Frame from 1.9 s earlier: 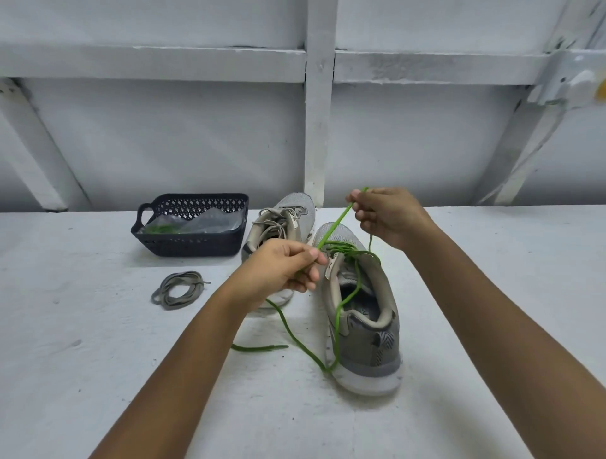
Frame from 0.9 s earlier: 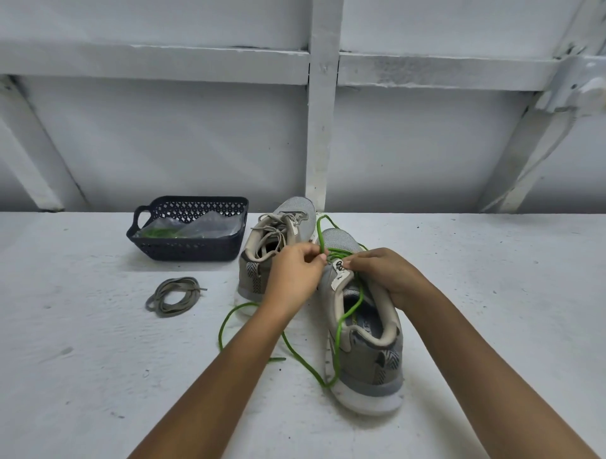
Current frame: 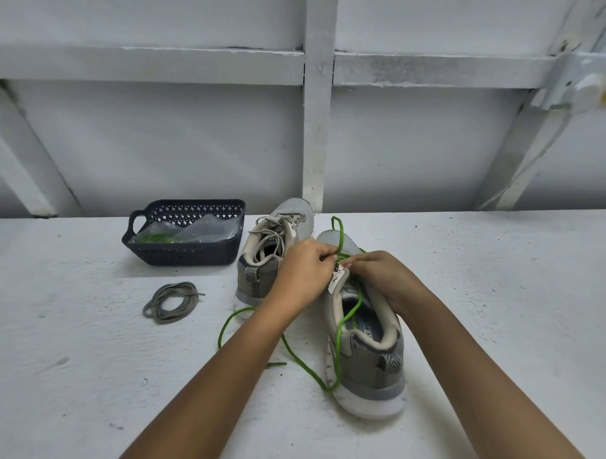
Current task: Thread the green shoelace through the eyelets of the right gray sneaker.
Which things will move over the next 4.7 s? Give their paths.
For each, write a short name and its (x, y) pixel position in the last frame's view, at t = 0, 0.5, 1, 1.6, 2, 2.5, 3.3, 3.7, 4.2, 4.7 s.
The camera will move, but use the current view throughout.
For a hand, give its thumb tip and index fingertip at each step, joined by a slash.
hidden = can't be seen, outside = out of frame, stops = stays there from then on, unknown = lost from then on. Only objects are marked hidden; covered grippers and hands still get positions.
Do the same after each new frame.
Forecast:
green shoelace: (342, 255) (339, 256) (337, 256) (346, 266) (346, 261) (346, 260) (335, 257) (346, 267) (334, 257) (346, 268)
left hand: (333, 250)/(335, 243) (331, 257)/(334, 268) (346, 280)/(329, 262) (329, 283)/(319, 245) (328, 280)/(320, 246) (331, 285)/(328, 248) (332, 282)/(327, 252) (333, 281)/(333, 261) stops
right hand: (343, 265)/(334, 267) (342, 269)/(334, 272) (344, 269)/(337, 272) (386, 256)/(387, 278) (372, 277)/(394, 293) (346, 206)/(336, 210) (340, 267)/(343, 271) (395, 242)/(410, 264) (342, 265)/(341, 266) (372, 251)/(397, 283)

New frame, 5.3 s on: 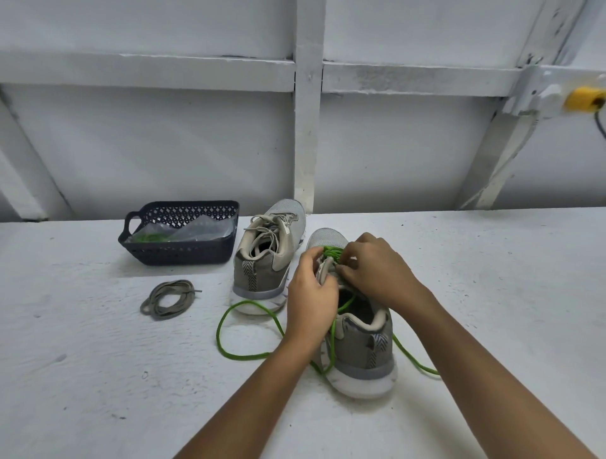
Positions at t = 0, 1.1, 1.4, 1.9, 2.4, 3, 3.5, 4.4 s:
green shoelace: (332, 254) (340, 262) (341, 263) (359, 252) (342, 245) (335, 254) (347, 269) (333, 246)
left hand: (326, 273)/(323, 245) (323, 270)/(318, 246) (322, 272)/(322, 247) (356, 249)/(349, 244) (290, 169)/(306, 177) (323, 206)/(332, 210) (357, 229)/(336, 261) (333, 265)/(342, 258)
right hand: (339, 260)/(340, 259) (371, 277)/(375, 287) (376, 289)/(379, 297) (353, 197)/(341, 195) (342, 221)/(322, 233) (344, 235)/(332, 246) (375, 238)/(370, 237) (348, 249)/(351, 247)

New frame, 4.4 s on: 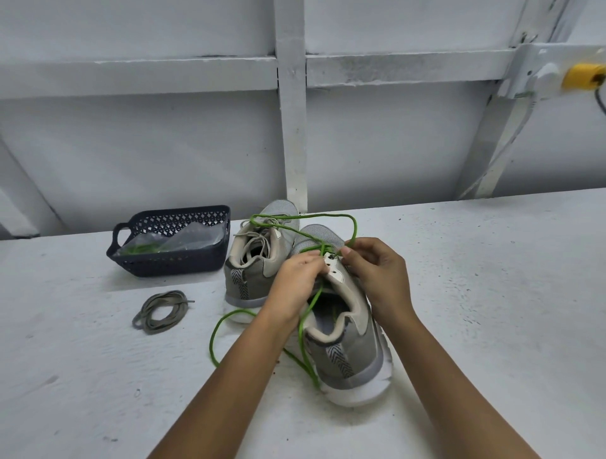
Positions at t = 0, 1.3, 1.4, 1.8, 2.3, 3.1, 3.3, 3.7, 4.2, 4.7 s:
green shoelace: (325, 248) (333, 251) (336, 252) (343, 255) (335, 259) (334, 265) (338, 272) (336, 294) (339, 271) (338, 272)
gray sneaker with green lace: (343, 320) (349, 320) (351, 321) stops
left hand: (326, 267)/(335, 260) (332, 258)/(338, 277) (331, 258)/(343, 269) (336, 259)/(337, 263) (259, 211)/(262, 226) (303, 239)/(301, 253) (337, 245)/(333, 258) (350, 257)/(348, 261) (344, 304)/(351, 312) (336, 303)/(334, 311)
right hand: (341, 250)/(344, 248) (344, 257)/(338, 255) (351, 256)/(343, 254) (352, 256)/(344, 266) (353, 256)/(347, 269) (355, 257)/(349, 258) stops

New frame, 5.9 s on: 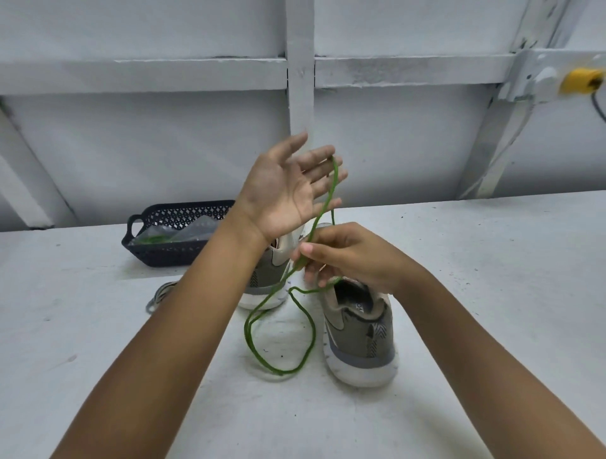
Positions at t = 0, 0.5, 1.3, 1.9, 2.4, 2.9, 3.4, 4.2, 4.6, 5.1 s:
green shoelace: (307, 251) (335, 247) (326, 244) (332, 245) (333, 245) (334, 245) (335, 245) (335, 253) (337, 254) (332, 252)
left hand: (308, 137)/(340, 150) (320, 239)/(332, 254) (307, 237)/(315, 231) (321, 247)/(325, 244) (322, 246)/(324, 245) (325, 247)/(327, 246) (328, 248)/(330, 247) (326, 266)/(324, 259) (324, 267)/(324, 257) (327, 273)/(334, 272)
right hand: (300, 247)/(291, 259) (373, 183)/(365, 197) (321, 239)/(358, 262) (335, 255)/(333, 264) (334, 253)/(332, 263) (335, 253)/(330, 265) (340, 256)/(332, 262) (375, 284)/(379, 291) (341, 227)/(353, 255) (308, 213)/(308, 215)

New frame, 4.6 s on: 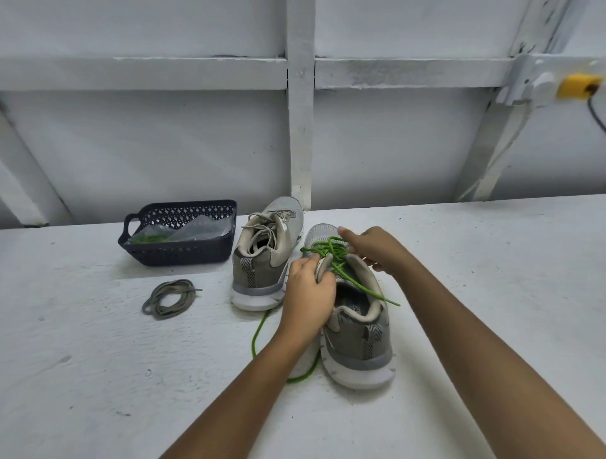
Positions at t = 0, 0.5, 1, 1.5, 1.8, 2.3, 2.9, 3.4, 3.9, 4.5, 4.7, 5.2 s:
left hand: (322, 268)/(322, 258) (325, 274)/(332, 273) (327, 271)/(329, 280) (324, 269)/(326, 278) (326, 269)/(334, 278) (324, 270)/(329, 283) (325, 268)/(324, 257) (325, 267)/(321, 242) (337, 250)/(329, 240) (311, 211)/(324, 221) (280, 180)/(288, 185) (322, 221)/(332, 230)
right hand: (339, 229)/(351, 256) (307, 214)/(306, 216) (330, 267)/(341, 268) (356, 258)/(358, 267) (387, 265)/(413, 281) (337, 262)/(339, 264) (334, 267)/(340, 267) (356, 282)/(362, 289) (353, 205)/(354, 196) (347, 206)/(342, 207) (336, 225)/(340, 210) (335, 237)/(329, 252)

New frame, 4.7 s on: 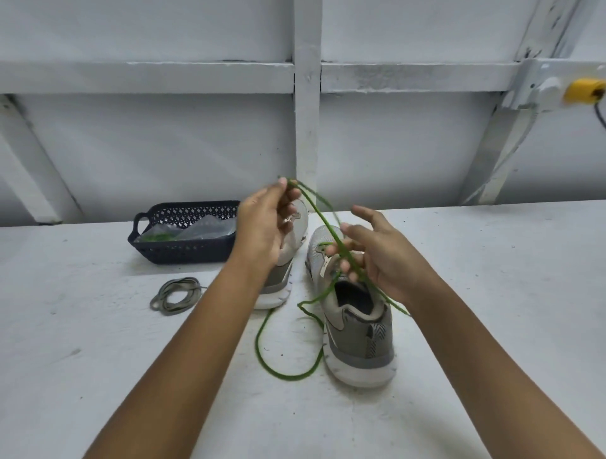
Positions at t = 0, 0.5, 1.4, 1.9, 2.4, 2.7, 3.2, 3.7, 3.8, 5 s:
left hand: (286, 181)/(294, 186) (326, 222)/(336, 231) (372, 250)/(350, 267) (345, 260)/(354, 265) (347, 258)/(354, 265) (350, 262)/(350, 260) (335, 244)/(336, 249) (306, 221)/(299, 207) (345, 243)/(337, 227) (352, 257)/(349, 261)
right hand: (340, 226)/(344, 211) (338, 238)/(333, 252) (372, 240)/(364, 236) (357, 249)/(358, 244) (354, 254)/(353, 252) (364, 253)/(357, 262) (357, 255)/(356, 258) (358, 255)/(357, 262) (358, 256)/(356, 261) (359, 255)/(357, 257)

